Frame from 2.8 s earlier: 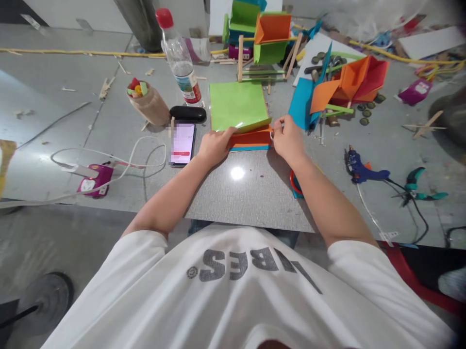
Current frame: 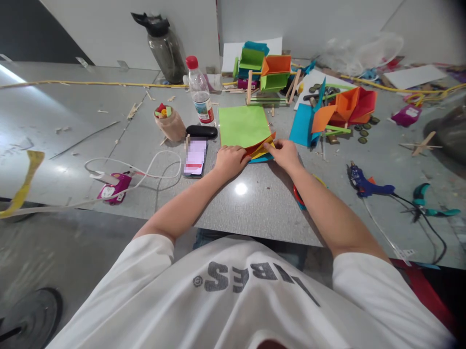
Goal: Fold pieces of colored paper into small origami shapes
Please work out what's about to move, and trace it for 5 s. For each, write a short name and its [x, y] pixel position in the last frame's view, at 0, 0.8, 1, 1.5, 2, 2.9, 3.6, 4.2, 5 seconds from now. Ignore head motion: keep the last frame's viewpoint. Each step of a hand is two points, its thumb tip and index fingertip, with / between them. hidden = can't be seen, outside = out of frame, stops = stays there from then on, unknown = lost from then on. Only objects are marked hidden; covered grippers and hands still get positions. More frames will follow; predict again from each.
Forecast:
left hand: [249, 157]/[244, 158] [246, 155]/[243, 156] [246, 155]/[243, 157] [240, 151]/[243, 151] [239, 154]/[243, 151] [237, 158]/[244, 151] [241, 153]/[244, 150] [236, 150]/[241, 144] [241, 153]/[243, 152]
right hand: [260, 142]/[270, 150] [257, 146]/[264, 147] [257, 146]/[265, 148] [259, 145]/[266, 149] [261, 151]/[262, 138] [264, 148]/[277, 130] [264, 139]/[276, 133] [259, 153]/[266, 143] [262, 143]/[270, 137]

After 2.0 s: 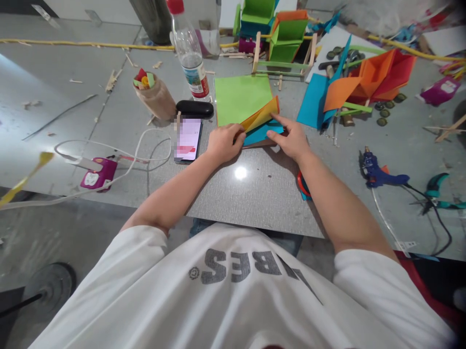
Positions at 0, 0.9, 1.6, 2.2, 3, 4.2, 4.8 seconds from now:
pale green paper sheet: hidden hidden [262, 132] [263, 131] [262, 131] [256, 138] [255, 141]
right hand: [263, 134]/[265, 117] [266, 130]/[283, 108] [268, 119]/[282, 112] [261, 135]/[270, 124] [265, 124]/[274, 116] [266, 130]/[267, 133] [266, 133]/[262, 140]

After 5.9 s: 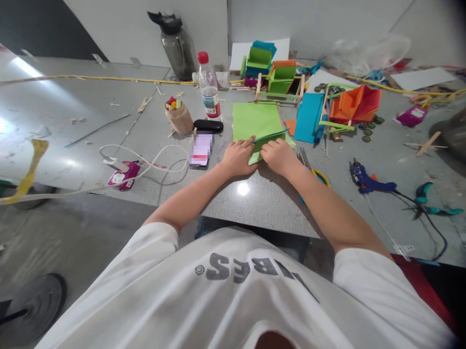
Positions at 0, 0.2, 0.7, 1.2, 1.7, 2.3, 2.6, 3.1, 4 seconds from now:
pale green paper sheet: [257, 155] [258, 156] [275, 161] [329, 130] [264, 188] [260, 178] [255, 187] [232, 212] [258, 148]
left hand: [254, 166]/[256, 148] [261, 167]/[258, 150] [255, 144]/[258, 143] [252, 159]/[254, 155] [237, 154]/[237, 152] [255, 154]/[261, 139] [235, 179]/[237, 168] [199, 214]/[198, 211] [237, 174]/[223, 181]
right hand: [265, 155]/[262, 159] [264, 157]/[262, 161] [294, 169]/[291, 176] [359, 128]/[376, 115] [289, 216]/[291, 200] [292, 217]/[282, 220] [287, 219]/[277, 224] [237, 248]/[238, 257] [272, 144]/[306, 115]

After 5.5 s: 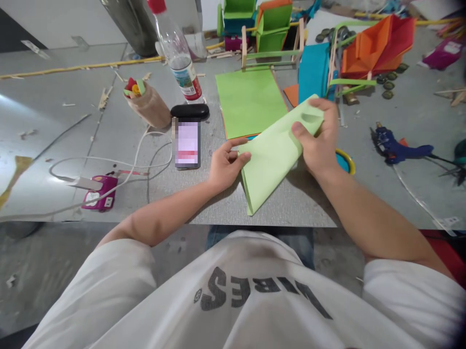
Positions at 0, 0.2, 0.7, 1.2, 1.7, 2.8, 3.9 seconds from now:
pale green paper sheet: [273, 155] [267, 150] [264, 156] [263, 146] [272, 177] [256, 176] [246, 188]
left hand: [254, 151]/[246, 142] [248, 148]/[235, 133] [244, 149]/[241, 141] [244, 153]/[238, 137] [258, 178]/[260, 160] [245, 171]/[247, 163] [244, 188]/[249, 174]
right hand: [288, 124]/[294, 113] [285, 122]/[293, 122] [268, 153]/[288, 121] [268, 141]/[287, 124] [256, 161]/[266, 137] [257, 178]/[256, 150] [272, 228]/[251, 201]

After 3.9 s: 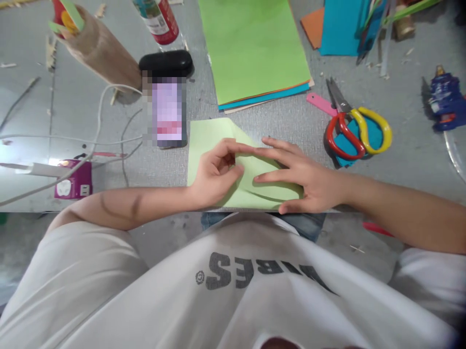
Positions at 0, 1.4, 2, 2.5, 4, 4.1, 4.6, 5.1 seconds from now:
pale green paper sheet: [244, 170] [247, 161] [249, 161] [247, 159] [247, 146] [248, 145] [247, 151] [246, 148]
left hand: [242, 169]/[248, 152] [250, 181]/[245, 169] [245, 180]/[239, 172] [251, 185]/[241, 173] [254, 171]/[263, 148] [252, 171]/[261, 150] [248, 173]/[248, 163] [246, 180]/[241, 167]
right hand: [276, 216]/[251, 186] [274, 186]/[254, 154] [284, 190]/[287, 166] [285, 193]/[292, 167] [292, 159]/[303, 149] [291, 159]/[302, 149] [294, 164]/[300, 155] [294, 166]/[312, 161]

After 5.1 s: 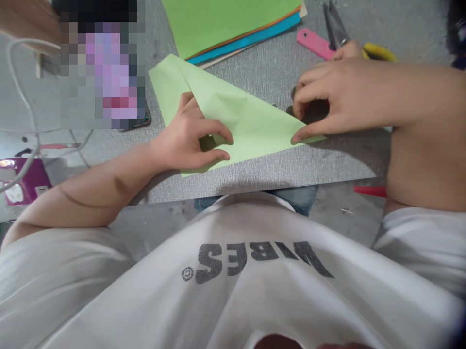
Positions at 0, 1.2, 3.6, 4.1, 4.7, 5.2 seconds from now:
right hand: [283, 134]/[306, 125] [299, 128]/[312, 112] unknown

